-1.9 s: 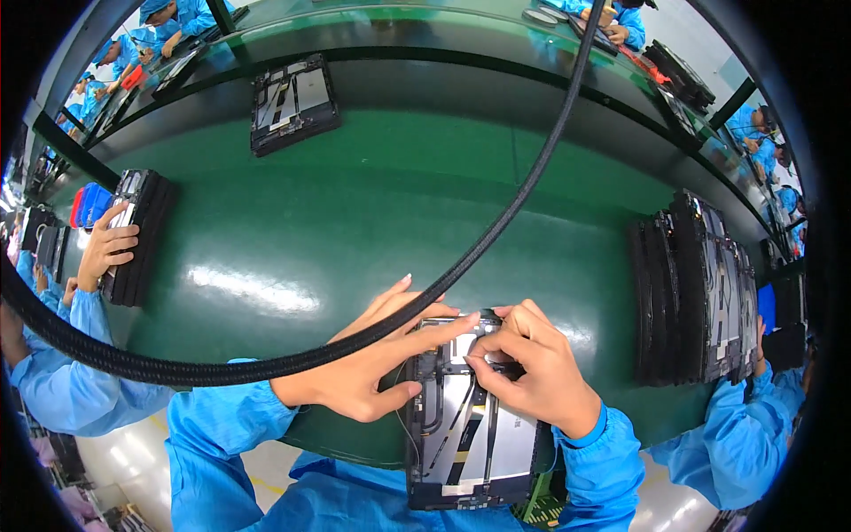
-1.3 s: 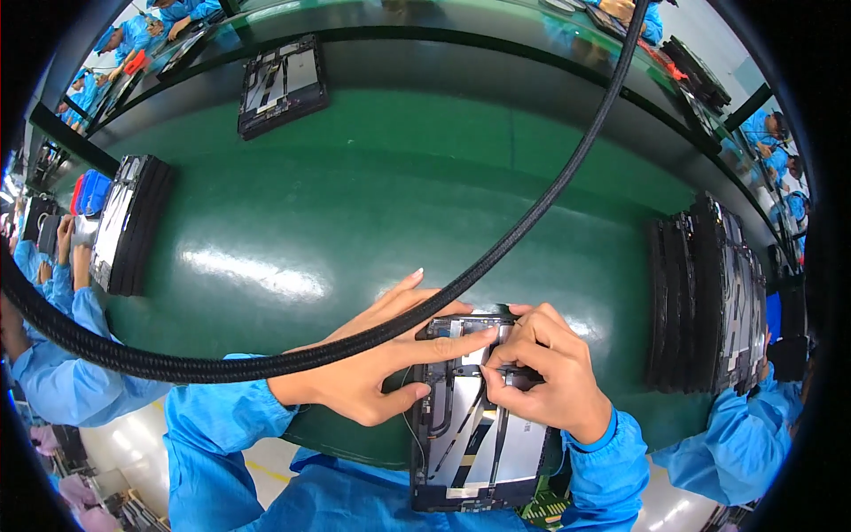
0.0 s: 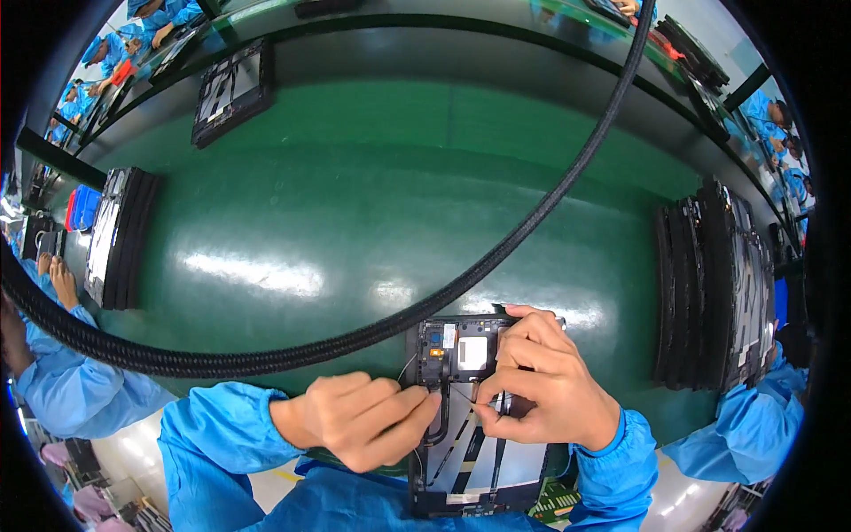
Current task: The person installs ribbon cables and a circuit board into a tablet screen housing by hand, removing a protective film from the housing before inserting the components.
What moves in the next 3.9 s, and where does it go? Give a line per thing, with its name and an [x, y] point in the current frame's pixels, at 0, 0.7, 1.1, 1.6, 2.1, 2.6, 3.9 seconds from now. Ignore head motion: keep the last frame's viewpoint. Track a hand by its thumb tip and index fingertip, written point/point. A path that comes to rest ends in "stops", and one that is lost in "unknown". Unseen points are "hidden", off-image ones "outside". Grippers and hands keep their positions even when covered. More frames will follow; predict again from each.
thin gray cable: [432, 379] [433, 384] [440, 387] [463, 382] [477, 374] stops
left hand: [403, 413]/[430, 397] [416, 427]/[421, 415] [440, 436]/[406, 425] [450, 457]/[505, 448] [480, 428]/[513, 407] [479, 425]/[514, 402] [496, 431]/[516, 409]
right hand: [487, 404]/[494, 400] [486, 411]/[490, 404] [500, 396]/[511, 388] [550, 373]/[561, 369] [575, 382]/[588, 375] [570, 382]/[584, 374] [522, 344]/[521, 332]

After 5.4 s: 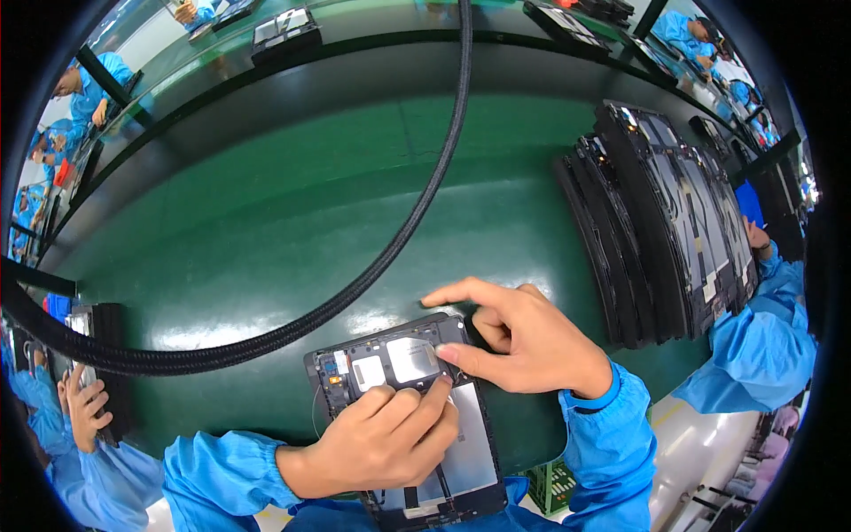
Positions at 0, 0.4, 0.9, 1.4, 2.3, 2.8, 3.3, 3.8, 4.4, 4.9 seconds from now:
black tablet screen housing: [410, 426] [412, 425] [410, 425] [414, 427] [422, 431] [423, 429] [428, 430] [404, 439] [398, 439] [409, 436]
thin gray cable: [386, 391] [391, 390] [386, 390] [393, 389] [395, 386] [355, 404] [363, 400] [363, 404] stops
left hand: [426, 434]/[443, 405] [432, 433]/[445, 405] [429, 433]/[444, 403] [437, 428]/[437, 414] [445, 430]/[445, 411] [323, 377]/[317, 367] [337, 409]/[335, 382] [363, 441]/[339, 455] [347, 415]/[342, 411] [353, 416]/[345, 410]
right hand: [446, 364]/[434, 319] [447, 367]/[439, 317] [441, 364]/[441, 317] [468, 385]/[437, 314] [484, 382]/[444, 310] [486, 375]/[451, 297] [488, 361]/[469, 267] [387, 458]/[372, 435] [445, 512]/[454, 471] [388, 411]/[372, 405]

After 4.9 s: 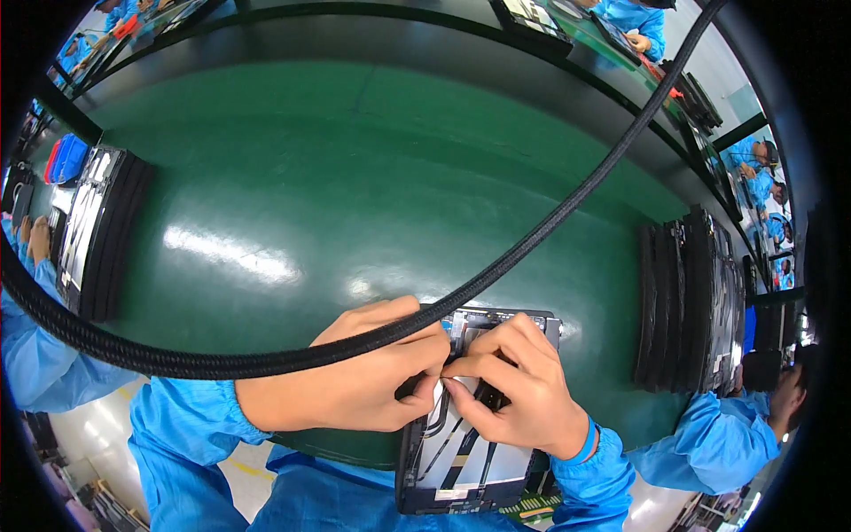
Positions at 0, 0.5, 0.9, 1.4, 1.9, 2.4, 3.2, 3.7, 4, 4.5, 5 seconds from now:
black tablet screen housing: [479, 412] [476, 413] [475, 412] [475, 411] [472, 413] [474, 410] [467, 411] [462, 411] [457, 409] stops
thin gray cable: [441, 375] [438, 375] [438, 373] [437, 375] [434, 374] [438, 374] [429, 380] [424, 376] stops
left hand: [417, 380]/[421, 372] [419, 379]/[415, 371] [423, 380]/[414, 374] [419, 379]/[413, 373] [420, 384]/[420, 372] [417, 384]/[418, 376] [412, 383]/[406, 372] [401, 384]/[396, 375] [398, 384]/[391, 378] [396, 378]/[386, 369] [391, 380]/[381, 376]
right hand: [458, 383]/[454, 373] [453, 379]/[452, 366] [455, 377]/[450, 365] [465, 384]/[452, 365] [464, 375]/[451, 359] [455, 374]/[452, 364] [448, 391]/[453, 375] [447, 384]/[444, 373] [452, 384]/[439, 370] stops

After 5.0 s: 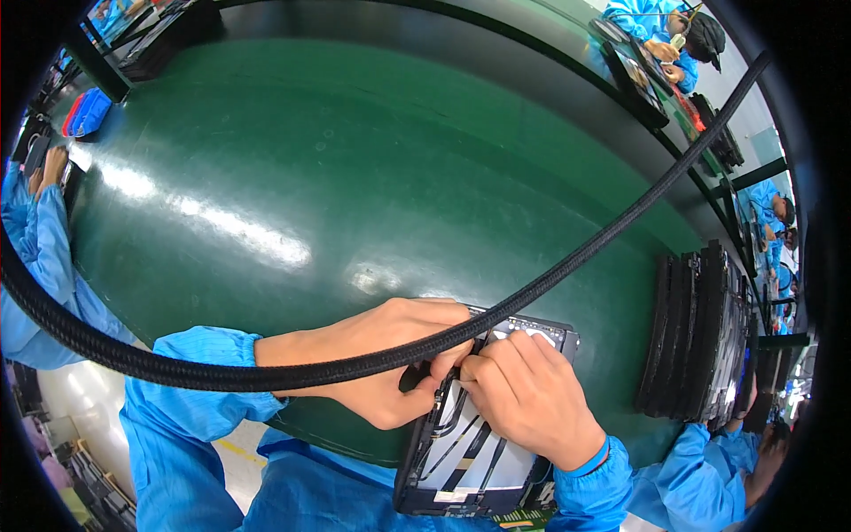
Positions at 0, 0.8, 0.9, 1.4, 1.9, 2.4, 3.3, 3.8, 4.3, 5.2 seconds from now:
thin gray cable: [455, 376] [463, 373] [463, 373] [454, 386] [455, 377] [471, 374] [481, 370] [487, 377] [483, 377] [478, 375]
left hand: [426, 382]/[421, 377] [438, 389]/[438, 380] [442, 387]/[442, 378] [437, 390]/[428, 377] [437, 390]/[432, 380] [444, 385]/[438, 377] [435, 387]/[430, 378] [438, 387]/[432, 376] [438, 384]/[421, 375] [430, 381]/[444, 371]
right hand: [479, 385]/[478, 372] [474, 370]/[479, 358] [475, 371]/[480, 358] [466, 391]/[473, 379] [476, 392]/[471, 371] [491, 381]/[488, 371] [534, 372]/[548, 367] [565, 388]/[573, 388] [573, 385]/[577, 385] [565, 381]/[570, 378]

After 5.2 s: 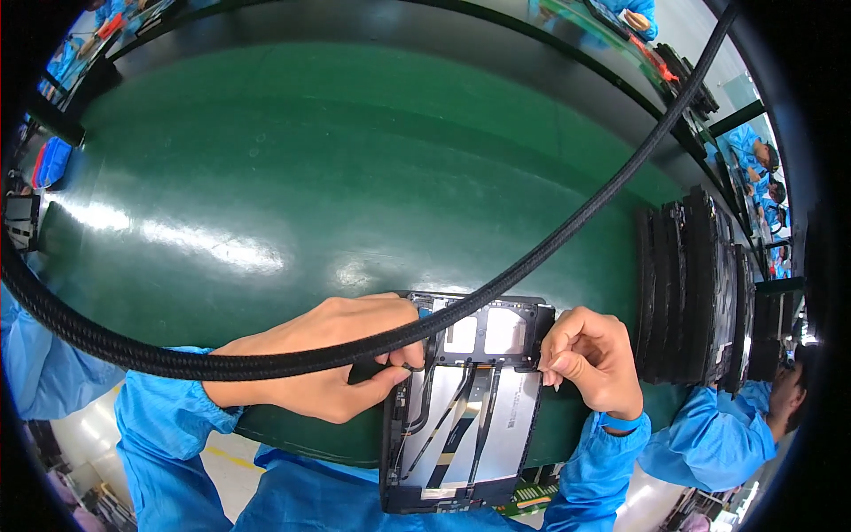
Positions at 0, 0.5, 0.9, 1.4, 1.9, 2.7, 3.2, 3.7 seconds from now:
thin gray cable: [447, 364] [451, 363] [454, 362] [455, 363] [460, 366] [473, 365] [474, 360] hidden
left hand: [395, 376]/[406, 364] [397, 380]/[387, 379] [398, 375]/[412, 370] [386, 386]/[395, 385] [396, 406]/[421, 386] [468, 401]/[507, 380] [461, 404]/[501, 378] [472, 408]/[501, 376]
right hand: [545, 359]/[552, 356] [541, 369]/[551, 363] [542, 371]/[551, 336] [546, 367]/[552, 327] [545, 371]/[542, 330] [541, 367]/[531, 325] [539, 351]/[536, 306] [498, 343]/[498, 293]

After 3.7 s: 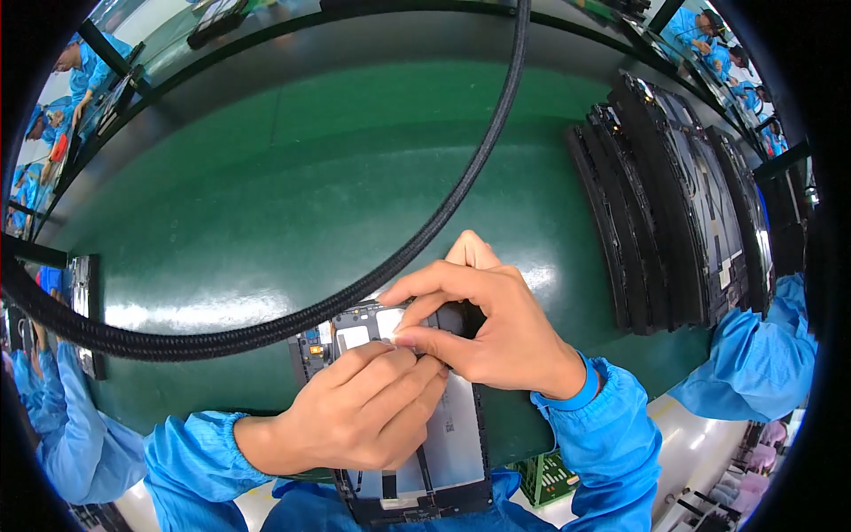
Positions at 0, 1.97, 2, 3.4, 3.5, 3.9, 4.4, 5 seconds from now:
thin gray cable: hidden [360, 455] [360, 456] [344, 416] [346, 416] [343, 404] [339, 387] [339, 376]
left hand: [413, 411]/[430, 374] [346, 498]/[341, 486] [346, 498]/[341, 486] [327, 467]/[325, 449] [329, 465]/[326, 447] [333, 456]/[328, 438] [331, 444]/[327, 427] [306, 408]/[302, 395]
right hand: [416, 340]/[386, 290] [388, 459]/[385, 444] [390, 460]/[387, 445] [394, 401]/[379, 395] [396, 399]/[379, 391] [348, 381]/[345, 377] [338, 361]/[337, 351] [353, 356]/[352, 352]

